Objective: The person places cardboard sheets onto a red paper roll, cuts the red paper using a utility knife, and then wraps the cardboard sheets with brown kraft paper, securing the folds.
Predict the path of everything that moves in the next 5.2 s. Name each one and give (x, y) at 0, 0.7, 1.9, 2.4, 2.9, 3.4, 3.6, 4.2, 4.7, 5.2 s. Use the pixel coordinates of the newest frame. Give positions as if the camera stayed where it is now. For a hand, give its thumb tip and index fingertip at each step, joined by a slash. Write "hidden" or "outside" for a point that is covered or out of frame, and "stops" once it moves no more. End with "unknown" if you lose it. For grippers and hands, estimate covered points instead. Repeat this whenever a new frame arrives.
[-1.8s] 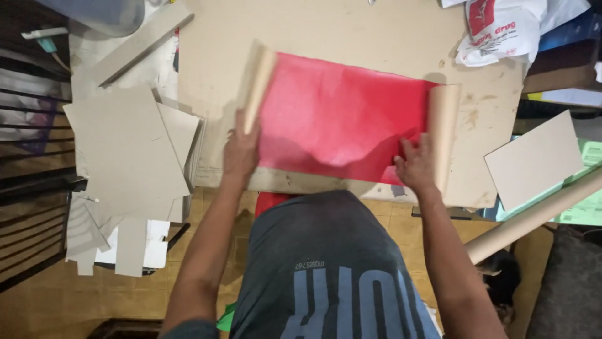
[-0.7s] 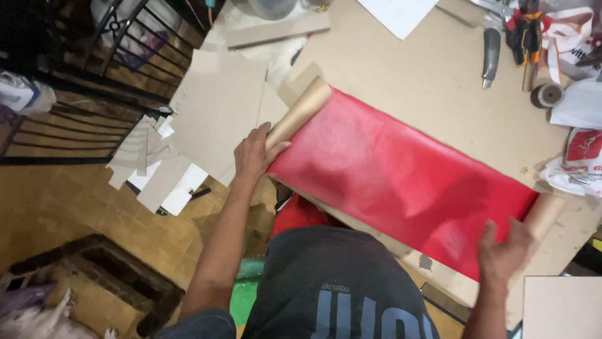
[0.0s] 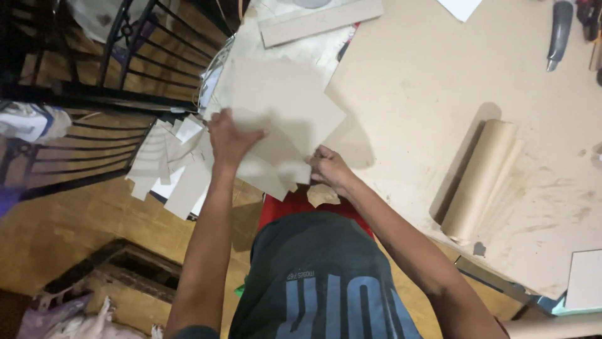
red paper roll with brown backing: (482, 181) (482, 181) (500, 190) (447, 173) (436, 170) (399, 144) (454, 179) (454, 179) (488, 189) (430, 164)
grey cardboard sheet: (268, 122) (341, 126) (486, 175) (530, 209) (533, 202) (490, 192) (491, 196) (496, 184) (571, 218) (498, 187)
grey cardboard sheet: (320, 118) (351, 131) (478, 176) (534, 211) (537, 206) (431, 158) (431, 160) (438, 163) stops
left hand: (263, 137)/(233, 114) (313, 143)/(306, 125) (468, 190)/(488, 168) (352, 150)/(372, 110) (345, 127)/(359, 86) (363, 128)/(357, 128) (422, 180)/(423, 152) (434, 187)/(428, 144) (351, 146)/(352, 109) (309, 107)/(300, 111)
right hand: (307, 159)/(307, 155) (378, 151)/(376, 150) (515, 183)/(497, 183) (560, 230)/(569, 236) (558, 239)/(561, 231) (483, 209)/(491, 202) (515, 222)/(540, 220) (526, 211)/(526, 207) (599, 242)/(598, 243) (525, 219)/(537, 209)

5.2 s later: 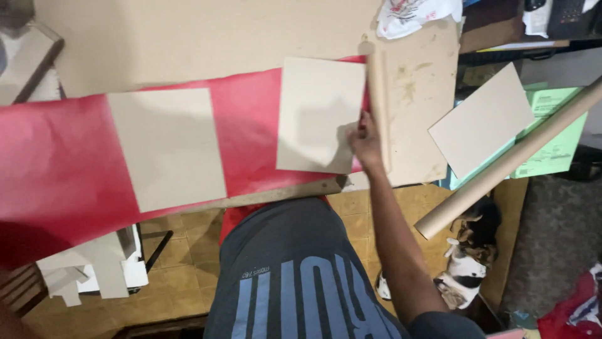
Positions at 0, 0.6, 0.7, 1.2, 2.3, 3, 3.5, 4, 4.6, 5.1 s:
red paper roll with brown backing: (240, 137) (272, 131) (274, 132) (276, 131) (194, 150) (228, 147) (242, 142) (275, 132) (205, 152) (93, 181)
grey cardboard sheet: (320, 115) (397, 108) (409, 104) (406, 102) (323, 121) (385, 116) (400, 107) (402, 105) (263, 130) (159, 138)
grey cardboard sheet: (169, 149) (173, 149) (172, 152) (107, 177) stops
left hand: (27, 186)/(24, 195) (185, 168)/(158, 146) (167, 175)/(127, 159) (136, 183)/(57, 177) (28, 218)/outside (39, 220)/(38, 230) (63, 220)/(21, 228) (84, 209)/(18, 199) (75, 220)/(56, 203) (63, 218)/(39, 199)
right hand: (356, 131)/(367, 112) (429, 115)/(437, 104) (445, 112)/(451, 102) (413, 110)/(439, 104) (350, 137)/(346, 129) (349, 142)/(350, 118) (368, 127)/(377, 108) (402, 122)/(437, 114) (289, 151)/(299, 120) (192, 167)/(206, 134)

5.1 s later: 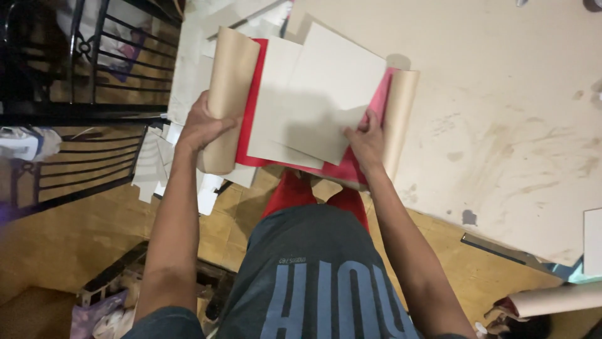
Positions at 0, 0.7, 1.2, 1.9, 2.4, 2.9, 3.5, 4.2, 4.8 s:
red paper roll with brown backing: (252, 104) (243, 90) (261, 87) (405, 103) (494, 78) (497, 147) (410, 174) (397, 135) (395, 130)
grey cardboard sheet: (329, 92) (299, 98) (296, 119) outside outside outside (489, 89) (462, 64) (560, 100)
grey cardboard sheet: (273, 104) (282, 108) (292, 124) outside outside outside (486, 90) (463, 66) (563, 99)
left hand: (238, 122)/(223, 97) (222, 124)/(214, 91) (238, 110)/(222, 81) (472, 42)/(456, 51) (575, 175)/(588, 157) (469, 140)/(482, 115) (404, 155)/(394, 128) (351, 147)/(349, 125) (312, 134)/(306, 102)
right hand: (344, 131)/(367, 109) (309, 71)/(319, 28) (308, 106)/(318, 69) (570, 273)/(580, 256) outside (571, 291)/(579, 277) (474, 152)/(467, 144) (452, 121)/(455, 113) (522, 159)/(511, 164)

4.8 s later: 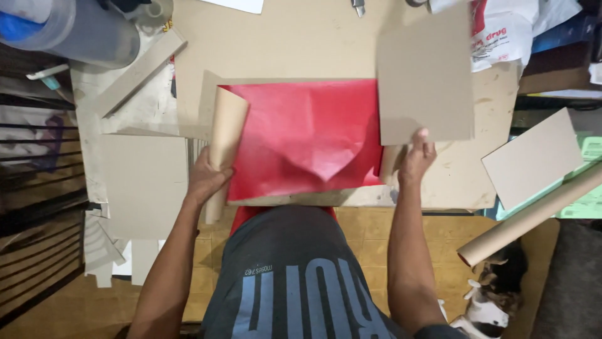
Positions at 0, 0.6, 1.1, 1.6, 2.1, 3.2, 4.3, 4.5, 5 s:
red paper roll with brown backing: (306, 141) (267, 131) (328, 114) (354, 123) (355, 134) (397, 138) (379, 136) (373, 136) (374, 142)
grey cardboard sheet: (426, 75) (334, 102) (277, 119) (303, 117) (405, 133) (450, 147) (336, 136) (331, 135) (329, 136)
grey cardboard sheet: (425, 75) (333, 104) (276, 121) (303, 118) (400, 132) (440, 147) stops
left hand: (231, 169)/(217, 142) (322, 129)/(306, 127) (263, 137)/(251, 126) (290, 141)/(266, 118) (369, 153)/(359, 125) (412, 173)/(402, 154) (240, 156)/(220, 124) (231, 151)/(212, 127) (360, 179)/(367, 171)
right hand: (419, 131)/(413, 138) (338, 163)/(339, 174) (350, 136)/(350, 119) (428, 144)/(453, 112) (448, 167)/(467, 159) (462, 183)/(464, 175) (366, 161)/(372, 145) (363, 161)/(369, 147) (447, 185)/(452, 179)

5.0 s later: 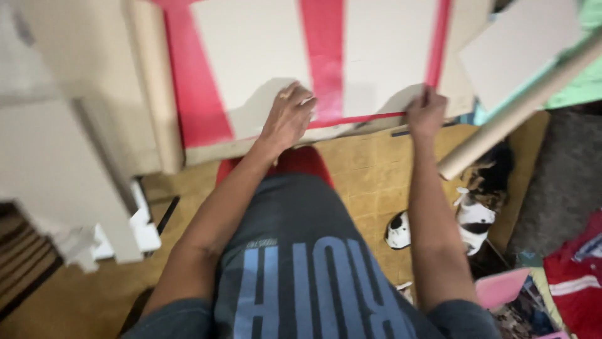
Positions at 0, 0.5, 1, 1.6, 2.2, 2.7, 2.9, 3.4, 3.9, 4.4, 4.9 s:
red paper roll with brown backing: (320, 61) (323, 49) (328, 60) (324, 45) (326, 46) (332, 57) stops
grey cardboard sheet: (256, 64) (262, 57) (262, 57) (262, 57) (262, 57) (266, 57) (260, 62) (278, 61) (280, 75) (279, 58) (281, 60)
left hand: (311, 112)/(318, 101) (335, 110)/(347, 93) (336, 111)/(351, 91) (336, 111)/(349, 95) (336, 111)/(350, 94) (258, 112)/(244, 92) (242, 117)/(216, 94) (244, 109)/(229, 86) (234, 111)/(233, 94) (243, 112)/(235, 93) (246, 116)/(236, 93)
right hand: (417, 99)/(421, 90) (430, 90)/(430, 86) (431, 90)/(432, 84) (428, 90)/(429, 85) (432, 88)/(432, 85) (391, 97)/(391, 90) (318, 111)/(323, 97) (327, 108)/(326, 97) (331, 106)/(329, 97) (331, 106)/(334, 90) (344, 100)/(358, 89)

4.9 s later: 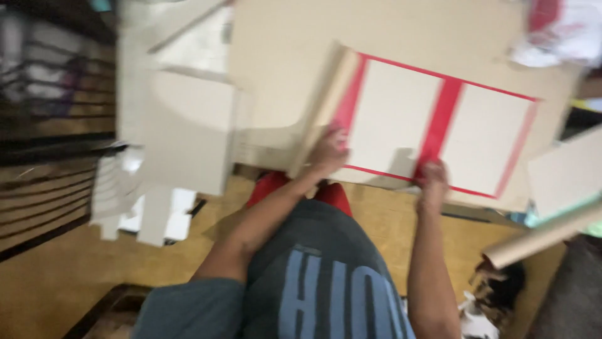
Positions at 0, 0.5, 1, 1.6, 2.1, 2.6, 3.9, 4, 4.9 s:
narrow cardboard strip: (186, 21) (219, 2) (203, 3) (290, 50) (449, 124) (452, 127) (452, 135) (449, 140) (454, 134)
left hand: (347, 150)/(344, 130) (197, 39)/(196, 21) (176, 40)/(167, 21) (270, 88)/(267, 74) (420, 150)/(409, 126) (417, 181)/(430, 153) (416, 175)/(427, 154) (413, 177)/(426, 154) (426, 183)/(433, 156)
right hand: (425, 165)/(436, 161) (369, 220)/(370, 216) (346, 245)/(351, 240) (371, 242)/(372, 237) (459, 219)/(458, 211) (496, 196)/(496, 189) (505, 195)/(503, 189) (504, 195)/(502, 189) (500, 190)/(496, 184)

